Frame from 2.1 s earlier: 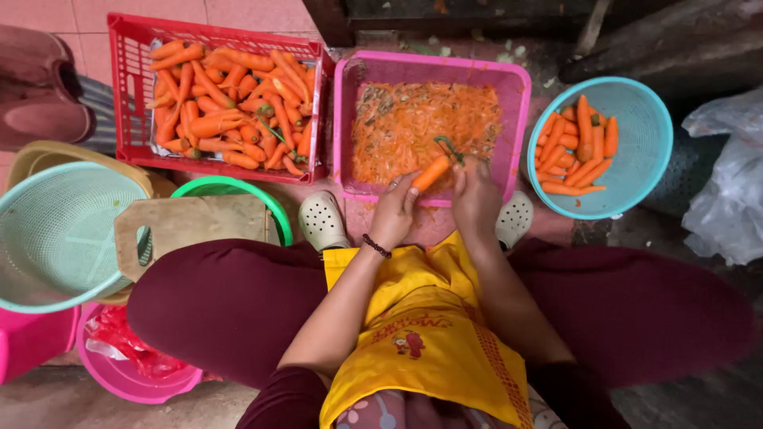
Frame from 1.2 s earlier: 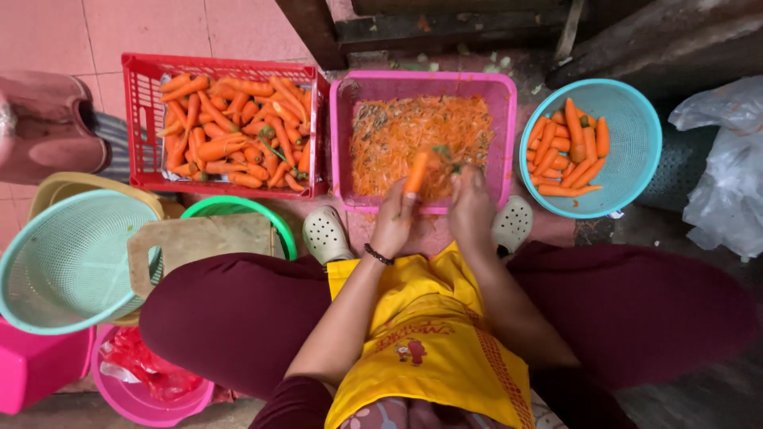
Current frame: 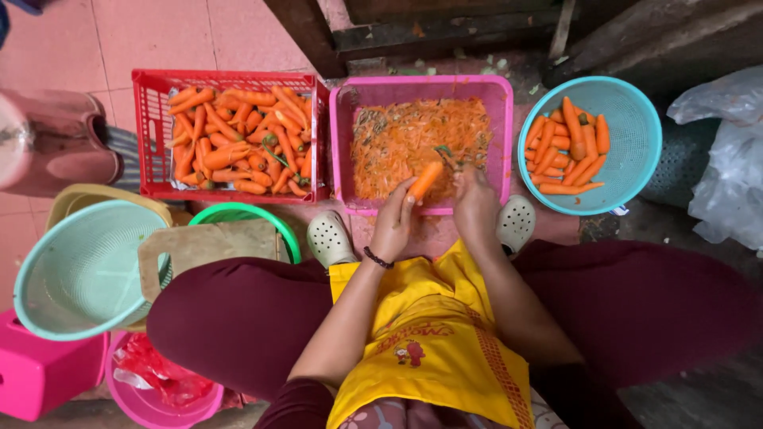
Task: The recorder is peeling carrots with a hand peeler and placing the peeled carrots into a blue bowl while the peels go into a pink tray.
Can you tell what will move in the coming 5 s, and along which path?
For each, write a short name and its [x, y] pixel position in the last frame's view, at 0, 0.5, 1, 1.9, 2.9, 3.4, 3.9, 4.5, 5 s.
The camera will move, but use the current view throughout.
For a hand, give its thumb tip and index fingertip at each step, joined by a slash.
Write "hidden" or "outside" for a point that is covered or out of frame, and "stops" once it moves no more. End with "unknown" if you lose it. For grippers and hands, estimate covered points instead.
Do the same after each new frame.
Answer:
orange carrot: [423, 182] [416, 179] [417, 182] [416, 178] [416, 177] [415, 180] [423, 186] [407, 175] [412, 172]
green-handled vegetable peeler: [451, 161] [415, 187] [439, 167] [442, 165] [415, 184] [428, 171] [448, 159] [420, 178] [411, 187]
left hand: [413, 197]/[419, 180] [412, 196]/[414, 183] [411, 196]/[415, 181] [408, 195]/[412, 177] [413, 194]/[413, 175] [407, 195]/[414, 176] [416, 202]/[419, 180] [400, 189]/[403, 173] [402, 189]/[409, 174]
right hand: [462, 181]/[462, 172] [425, 203]/[433, 199] [447, 184]/[450, 181] [450, 185]/[452, 179] [428, 206]/[428, 188] [436, 188]/[439, 183] [448, 173]/[463, 176] [431, 198]/[434, 198] [419, 206]/[425, 192]

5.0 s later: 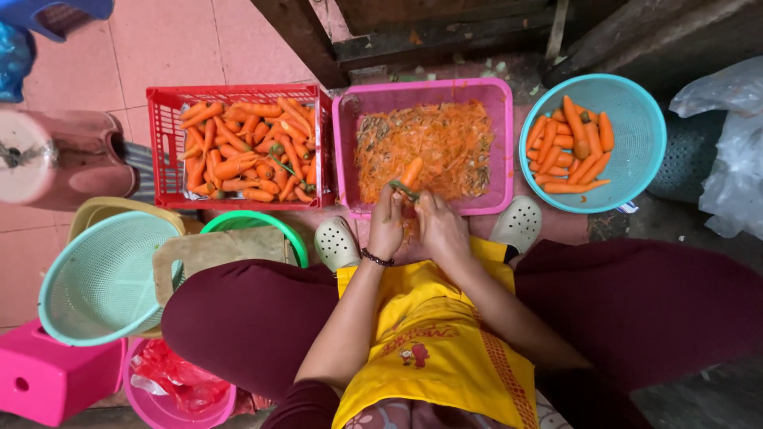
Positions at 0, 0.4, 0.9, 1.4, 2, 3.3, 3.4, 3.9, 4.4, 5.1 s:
orange carrot: [409, 178] [402, 178] [403, 180] [403, 179] [402, 173] [392, 160] [397, 153] [403, 162] [394, 161] [408, 158]
green-handled vegetable peeler: [409, 193] [429, 177] [430, 175] [422, 178] [445, 160] [425, 160] [419, 165] [439, 151] [449, 143] [450, 119]
left hand: [400, 194]/[406, 180] [400, 196]/[400, 177] [398, 195]/[404, 177] [395, 196]/[401, 177] [387, 186]/[394, 169] [391, 176]/[394, 156] [392, 174]/[392, 154] [396, 178]/[403, 159] [391, 176]/[392, 152] [400, 176]/[395, 143]
right hand: [418, 211]/[423, 197] [434, 193]/[440, 189] [435, 192]/[438, 183] [429, 194]/[433, 185] [453, 179]/[454, 163] [427, 174]/[431, 165] [423, 178]/[428, 167] [442, 163]/[446, 154] [451, 158]/[454, 147] [444, 136]/[452, 120]

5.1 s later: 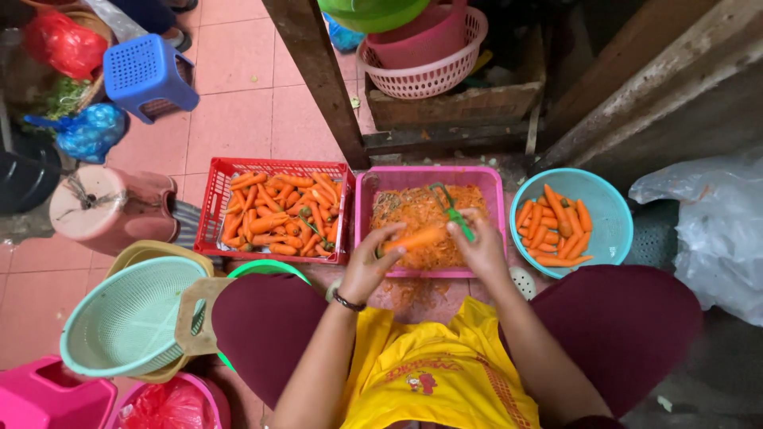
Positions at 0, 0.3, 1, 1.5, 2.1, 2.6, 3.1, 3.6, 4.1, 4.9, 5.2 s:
orange carrot: [416, 240] [423, 236] [404, 193] [417, 227] [418, 229] [416, 230] [414, 228] [412, 229] [409, 224] [408, 225] [408, 218]
green-handled vegetable peeler: [452, 212] [422, 198] [416, 208] [440, 205] [449, 203] [439, 207] [437, 210] [428, 219] [420, 232] [447, 203] [415, 238]
left hand: [409, 252]/[406, 225] [418, 211]/[400, 188] [397, 213]/[404, 195] [405, 242]/[417, 237] [404, 246]/[416, 235] [403, 245]/[412, 233] [401, 241]/[412, 230] [395, 242]/[407, 225] [400, 244]/[409, 228] [396, 244]/[406, 226] [393, 240]/[406, 224]
right hand: [447, 225]/[454, 213] [424, 233]/[426, 187] [431, 221]/[426, 207] [453, 219]/[449, 210] [459, 214]/[455, 205] [453, 221]/[447, 206] [451, 226]/[444, 209] [447, 236]/[437, 221] [438, 247]/[428, 232] [456, 218]/[456, 206] [433, 251]/[431, 242]

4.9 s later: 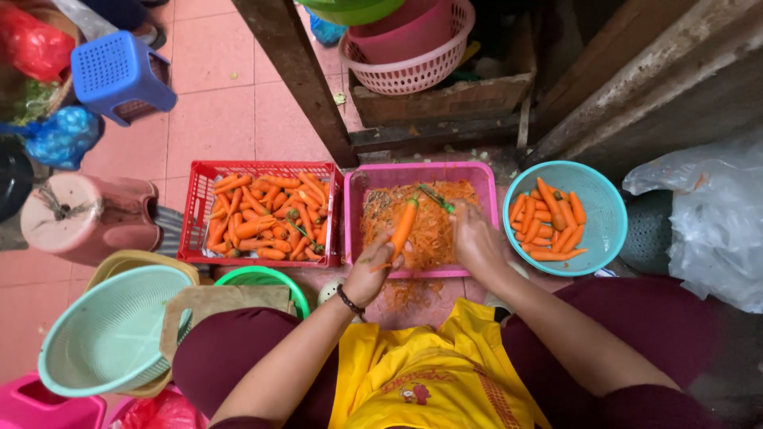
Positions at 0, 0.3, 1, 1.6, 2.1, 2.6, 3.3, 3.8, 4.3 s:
orange carrot: [403, 226] [402, 219] [408, 234] [403, 233] [420, 243] [411, 230] stops
green-handled vegetable peeler: [442, 203] [410, 239] [428, 214] [429, 214] [441, 205] [450, 195] [445, 200] [441, 204] [434, 215]
left hand: [391, 247]/[401, 228] [388, 242]/[401, 225] [394, 251]/[405, 230] [389, 250]/[400, 229] [408, 262]/[419, 248] [400, 259]/[403, 234] [401, 255]/[408, 231] [400, 256]/[404, 229] [398, 253]/[410, 234]
right hand: [452, 218]/[451, 205] [429, 252]/[427, 243] [444, 230]/[444, 229] [444, 229]/[443, 228] [438, 216]/[436, 218] [465, 211]/[464, 205] [454, 211]/[461, 205] [451, 216]/[456, 209] [444, 225]/[450, 220]

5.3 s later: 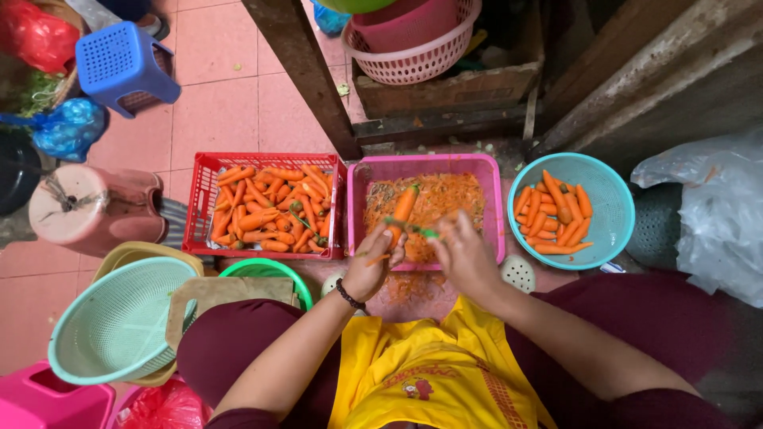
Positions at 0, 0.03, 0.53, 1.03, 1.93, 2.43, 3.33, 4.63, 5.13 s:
orange carrot: [401, 212] [401, 212] [397, 214] [413, 235] [410, 224] [411, 224] [409, 227] [405, 226] [402, 221]
green-handled vegetable peeler: [418, 230] [415, 232] [424, 224] [453, 188] [449, 190] [453, 188] [426, 225] [413, 245] [413, 240]
left hand: [388, 235]/[400, 218] [387, 234]/[399, 218] [384, 231]/[397, 213] [397, 244]/[413, 229] [401, 245]/[411, 230] [398, 245]/[410, 227] [394, 245]/[406, 227] [398, 250]/[410, 251] [394, 244]/[402, 230]
right hand: [433, 237]/[438, 230] [429, 245]/[434, 237] [433, 231]/[438, 223] [446, 200]/[448, 203] [462, 206]/[462, 204] [466, 205]/[468, 200] [443, 238]/[441, 229] [434, 259]/[431, 250] [434, 254]/[431, 241]

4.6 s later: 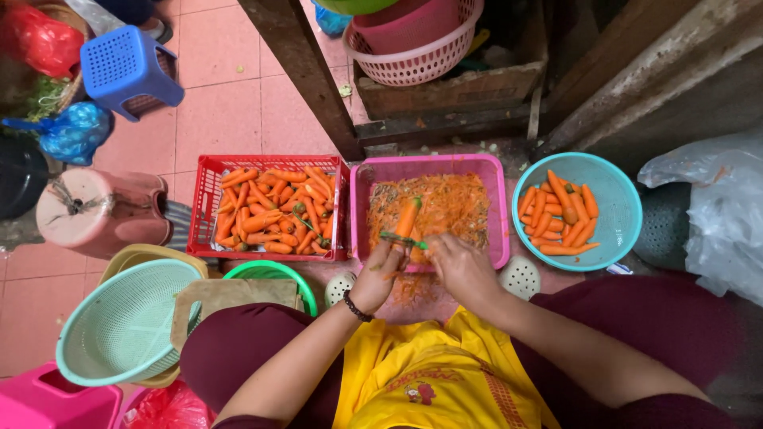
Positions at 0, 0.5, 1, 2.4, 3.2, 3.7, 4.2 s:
orange carrot: [404, 223] [401, 218] [398, 222] [401, 247] [398, 241] stops
green-handled vegetable peeler: [412, 242] [413, 237] [451, 194] [436, 218] [405, 248] [402, 250] [416, 244]
left hand: [398, 247]/[410, 248] [394, 242]/[401, 227] [396, 246]/[402, 223] [392, 261]/[397, 243] [397, 259]/[394, 240] [390, 257]/[399, 243] [383, 257]/[391, 240]
right hand: [434, 256]/[431, 246] [434, 251]/[431, 237] [463, 210]/[464, 204] [446, 233]/[446, 225] [420, 261]/[418, 252] [415, 264]/[415, 254] [428, 257]/[427, 247]

